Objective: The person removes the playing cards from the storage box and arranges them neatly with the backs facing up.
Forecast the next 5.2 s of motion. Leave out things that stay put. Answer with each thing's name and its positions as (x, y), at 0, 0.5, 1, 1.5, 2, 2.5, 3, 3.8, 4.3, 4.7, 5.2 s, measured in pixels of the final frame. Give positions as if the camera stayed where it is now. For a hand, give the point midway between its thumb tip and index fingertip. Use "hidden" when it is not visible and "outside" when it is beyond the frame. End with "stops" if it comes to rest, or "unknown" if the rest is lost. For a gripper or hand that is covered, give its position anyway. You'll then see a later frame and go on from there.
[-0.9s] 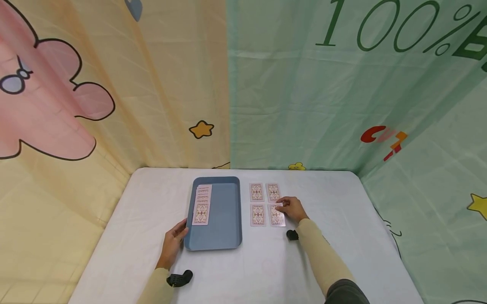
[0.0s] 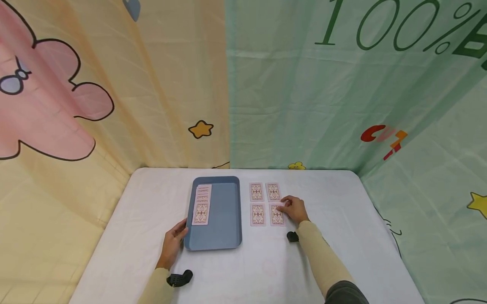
red-backed playing card: (201, 214) (201, 214) (201, 214) (201, 214) (201, 214) (201, 214) (201, 214) (200, 217) (201, 216) (209, 214) (225, 217)
right hand: (278, 206) (277, 205) (263, 201) (241, 200) (220, 203) (207, 204) (201, 207) (199, 213) (201, 208) (208, 204) (226, 207)

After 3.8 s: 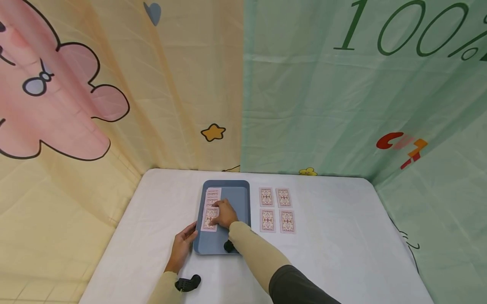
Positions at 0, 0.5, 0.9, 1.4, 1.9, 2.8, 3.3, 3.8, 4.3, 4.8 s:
red-backed playing card: (210, 220) (211, 219) (219, 218) (236, 222) (255, 229) (268, 247) (268, 250) (269, 244) stops
right hand: (209, 216) (211, 211) (218, 208) (236, 211) (254, 218) (268, 237) (267, 237) (268, 236) (260, 228) (240, 215)

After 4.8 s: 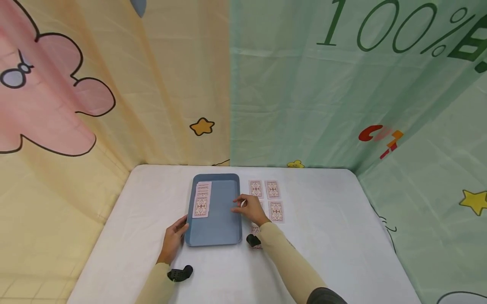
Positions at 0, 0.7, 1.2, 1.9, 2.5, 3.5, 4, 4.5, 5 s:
red-backed playing card: (201, 207) (201, 207) (201, 207) (200, 207) (201, 209) (206, 210) (222, 214) (232, 215) (245, 218)
right hand: (231, 207) (210, 203) (201, 202) (199, 205) (200, 207) (205, 202) (218, 205) (231, 207) (244, 209)

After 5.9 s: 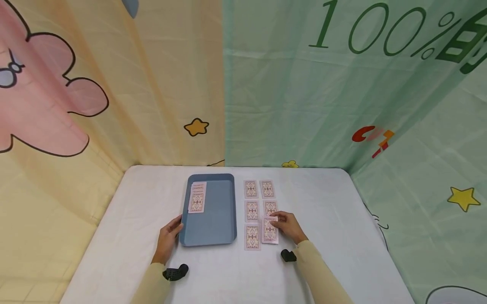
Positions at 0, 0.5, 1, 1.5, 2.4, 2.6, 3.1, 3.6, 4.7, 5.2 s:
right hand: (269, 221) (271, 227) (272, 228) (273, 228) (244, 209) (235, 205) (216, 200) (204, 197) (197, 198) (196, 200)

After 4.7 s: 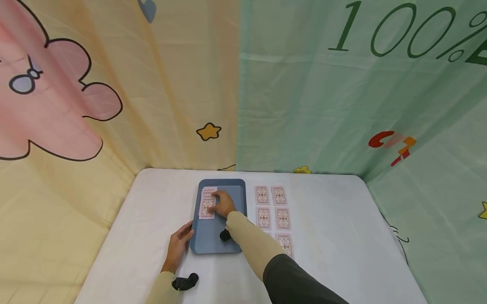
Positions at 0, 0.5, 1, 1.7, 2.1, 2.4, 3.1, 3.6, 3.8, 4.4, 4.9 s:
red-backed playing card: (207, 209) (207, 210) (207, 212) (208, 210) (213, 211) (219, 214) (239, 216) (258, 216) (267, 216) (296, 218) (303, 220)
right hand: (207, 203) (206, 205) (206, 207) (208, 205) (213, 203) (218, 204) (237, 206) (256, 206) (265, 206) (294, 208) (301, 211)

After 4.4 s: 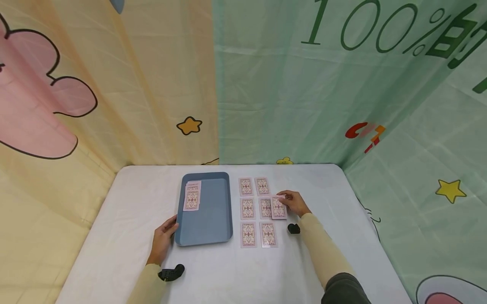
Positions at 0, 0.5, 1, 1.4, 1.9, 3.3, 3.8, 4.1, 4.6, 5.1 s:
right hand: (277, 198) (284, 200) (285, 200) (281, 196) (259, 189) (201, 193) (194, 197) stops

